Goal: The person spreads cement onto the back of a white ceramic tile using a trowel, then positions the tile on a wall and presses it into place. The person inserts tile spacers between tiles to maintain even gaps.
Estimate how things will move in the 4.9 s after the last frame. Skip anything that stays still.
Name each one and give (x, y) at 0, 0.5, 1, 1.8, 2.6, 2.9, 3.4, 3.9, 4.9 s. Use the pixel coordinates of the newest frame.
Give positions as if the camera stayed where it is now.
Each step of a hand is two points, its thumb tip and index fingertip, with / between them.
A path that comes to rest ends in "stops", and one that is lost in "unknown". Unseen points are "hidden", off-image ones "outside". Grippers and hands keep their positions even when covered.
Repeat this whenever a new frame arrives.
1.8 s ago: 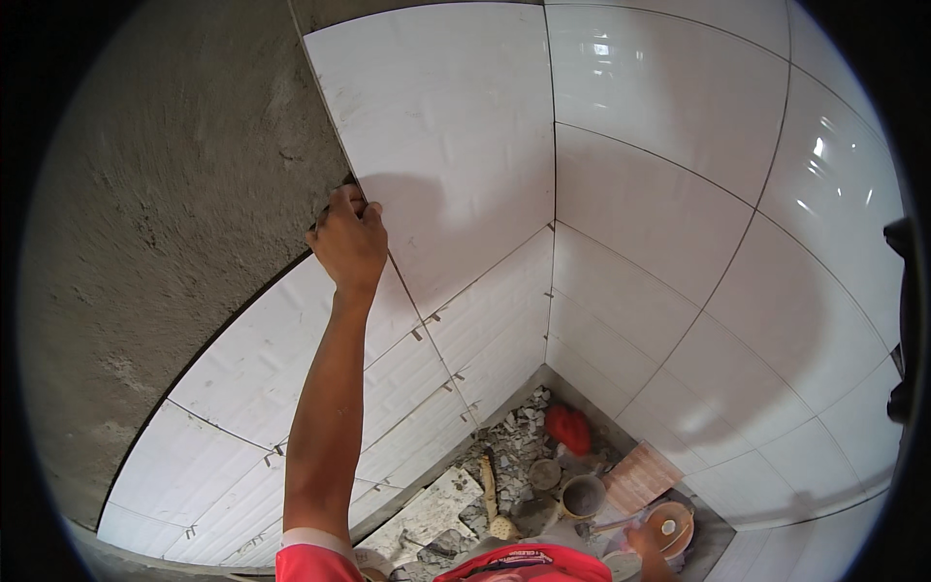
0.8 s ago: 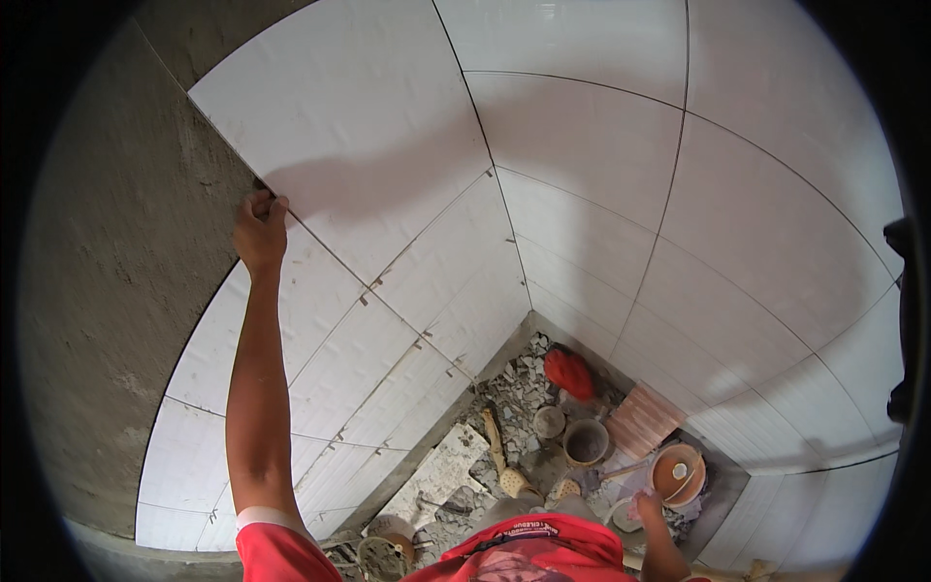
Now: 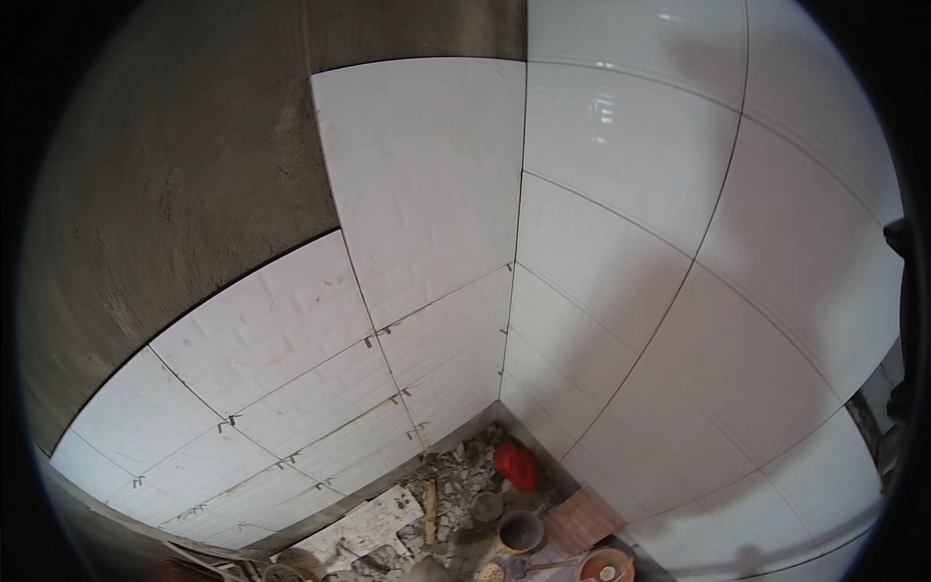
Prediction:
left hand: outside (356, 577)/(360, 576) (231, 513)/(237, 505) (205, 482)/(214, 487) (212, 480)/(227, 478) (250, 512)/(258, 517) outside outside outside
right hand: (581, 581)/(578, 581) (569, 570)/(568, 571) outside/(514, 580) (469, 571)/(484, 568) outside/(493, 579) (490, 574)/(490, 575) (504, 552)/(507, 556) (505, 563)/(507, 561) outside/(509, 581)

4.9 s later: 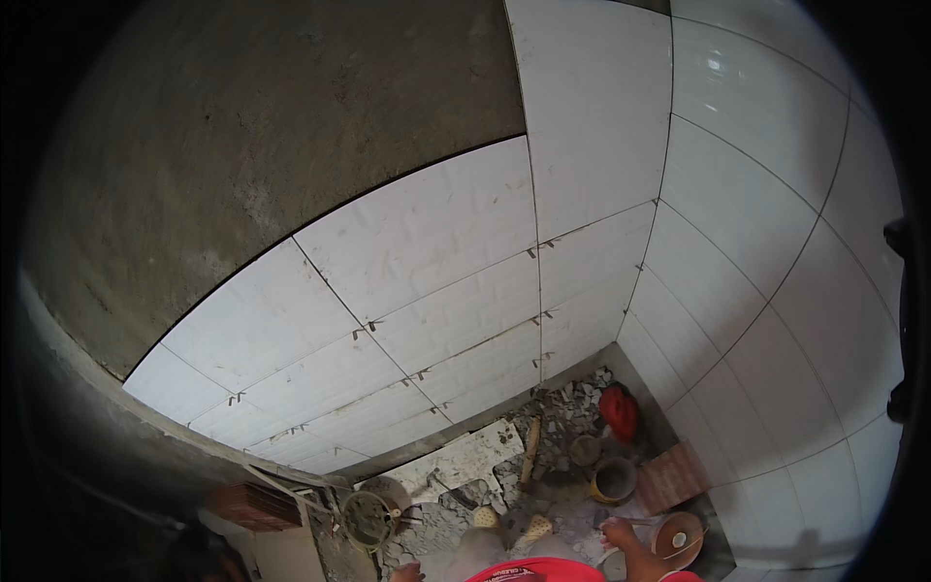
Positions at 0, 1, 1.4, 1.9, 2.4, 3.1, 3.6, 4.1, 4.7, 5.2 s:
thin plumb line string: (524, 124) (495, 124) (458, 140) (454, 137) (451, 149) hidden hidden hidden hidden hidden
left hand: (413, 558)/(418, 557) (520, 114)/(508, 116) (518, 114)/(507, 122) (515, 116)/(505, 123) (505, 122)/(498, 128) (513, 463)/(510, 463) (464, 502)/(457, 507) (473, 506)/(465, 511) (483, 493)/(475, 499) (480, 500)/(473, 506)
right hand: (601, 526)/(600, 526) (615, 514)/(613, 513) (653, 473)/(650, 474) (645, 469)/(642, 469) (651, 470)/(650, 475) (635, 533)/(634, 534) (605, 496)/(608, 498) (609, 494)/(613, 497) stops

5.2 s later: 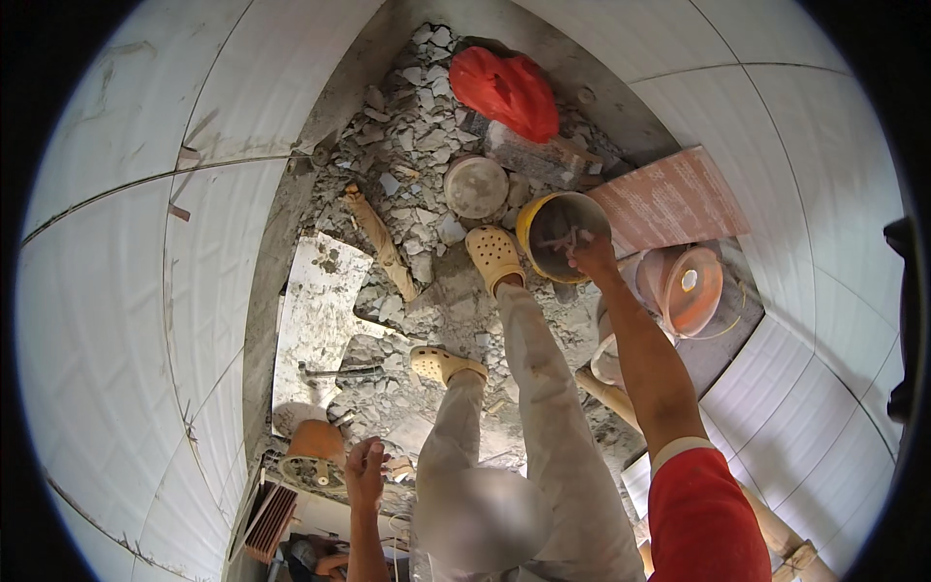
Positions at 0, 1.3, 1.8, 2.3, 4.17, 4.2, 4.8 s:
thin strip of spacer material: (564, 242) outside outside hidden hidden hidden hidden
left hand: (377, 444)/(378, 440) outside outside unknown
right hand: (573, 246)/(569, 245) outside outside unknown

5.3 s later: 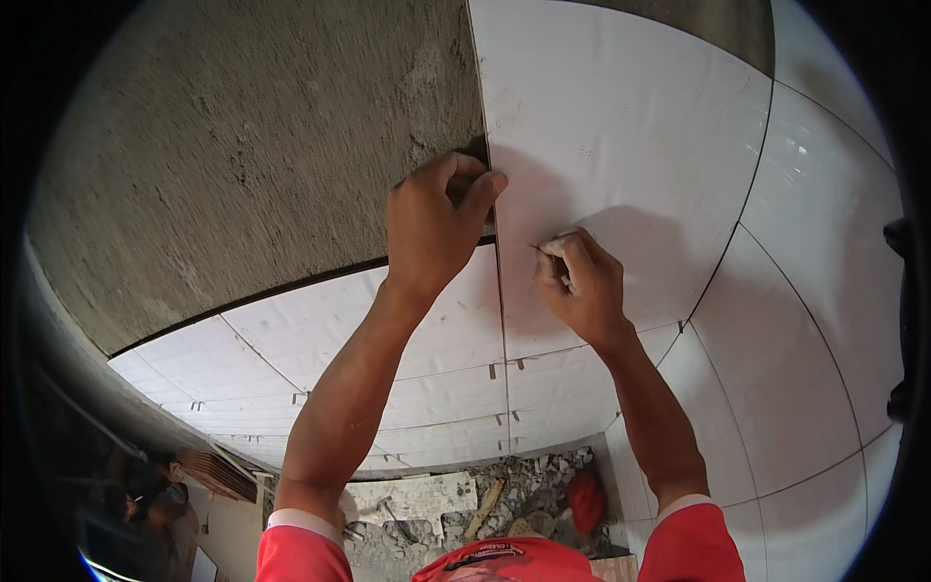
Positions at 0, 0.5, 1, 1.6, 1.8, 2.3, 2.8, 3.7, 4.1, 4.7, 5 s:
small brown tile spacer: (535, 247) (525, 242) (522, 241) (519, 243) (517, 241) (517, 240) (519, 241) (536, 247) (534, 268) (538, 353) (551, 339)
thin strip of spacer material: (563, 274) hidden hidden hidden hidden hidden hidden (559, 278) (543, 295) (569, 310) (582, 318)
right hand: (546, 256)/(552, 251) (539, 246)/(544, 247) (534, 249)/(541, 248) (529, 253)/(537, 250) (528, 251)/(537, 251) (529, 251)/(538, 254) (532, 259)/(540, 257) (535, 273)/(552, 264) (528, 288)/(539, 285) (539, 360)/(540, 359) (549, 356)/(549, 339)

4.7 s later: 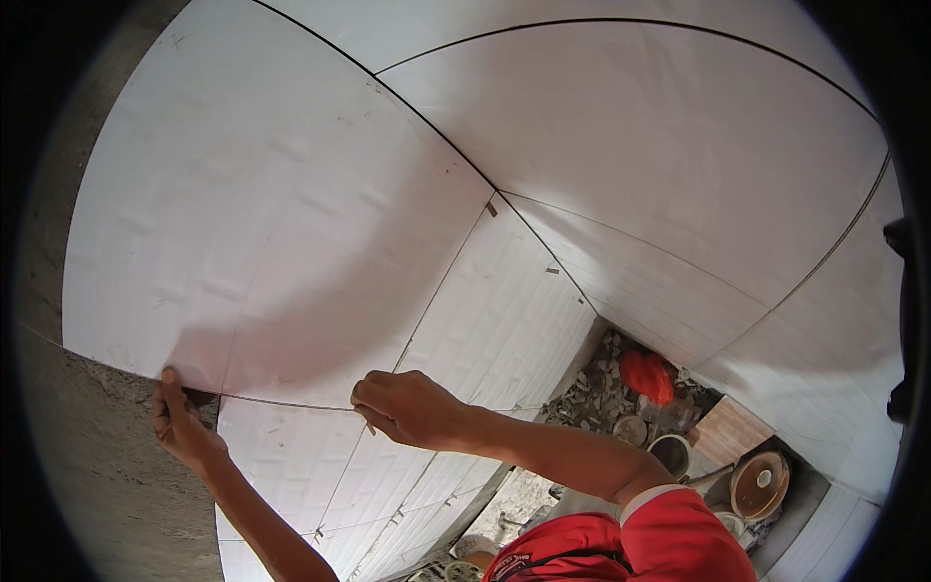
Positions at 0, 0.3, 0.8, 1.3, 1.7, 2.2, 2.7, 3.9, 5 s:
white ceramic wall tile: (196, 182) (176, 224) (152, 274) (144, 290) (143, 289) (140, 287) (136, 282) (129, 298) hidden
small brown tile spacer: (356, 403) (348, 387) (302, 380) (285, 376) (243, 369) (238, 363) (237, 365) (227, 380) hidden
thin strip of spacer material: (302, 376) (313, 373) (332, 367) (310, 364) (265, 359) hidden hidden hidden (357, 579)
left hand: (166, 374)/(174, 378) (171, 368)/(175, 366) (178, 356)/(186, 357) (178, 356)/(186, 354) (178, 353)/(185, 350) (179, 351)/(185, 348) (177, 347)/(186, 345) (167, 388)/(186, 376) outside/(359, 576)
right hand: (360, 409)/(365, 404) (362, 400)/(345, 390) (307, 389)/(302, 375) (290, 379)/(295, 376) (248, 366)/(245, 365) (248, 355)/(238, 359) (251, 357)/(241, 363) (249, 389)/(220, 376) (364, 577)/(360, 579)

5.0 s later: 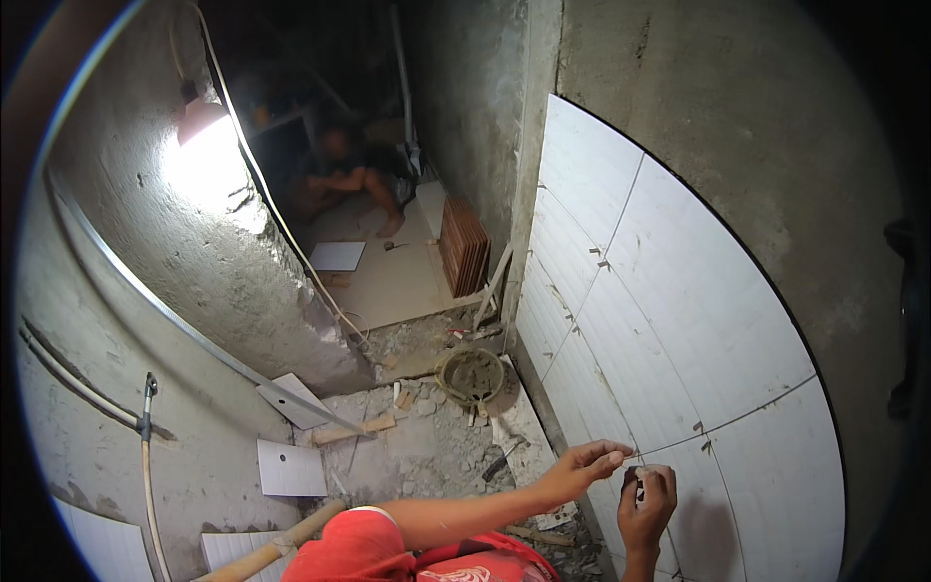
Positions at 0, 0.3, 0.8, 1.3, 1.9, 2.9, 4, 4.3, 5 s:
thin strip of spacer material: (634, 466) (618, 459) (591, 447) (584, 449) (572, 450) (554, 442) (566, 435) (563, 437) (554, 433)
left hand: (617, 458)/(629, 450) (601, 462)/(613, 458) (579, 445)/(591, 443) (572, 448)/(578, 445) (561, 449)/(569, 450) (545, 437)/(549, 438) (559, 437)/(561, 431) (558, 438)/(556, 431) (550, 434)/(549, 429)
right hand: (634, 479)/(636, 478) (620, 462)/(620, 458) (596, 451)/(596, 446) (589, 453)/(591, 453) (576, 457)/(582, 454) (562, 440)/(563, 442) (571, 432)/(570, 438) (570, 434)/(567, 439) (561, 430)/(560, 440)

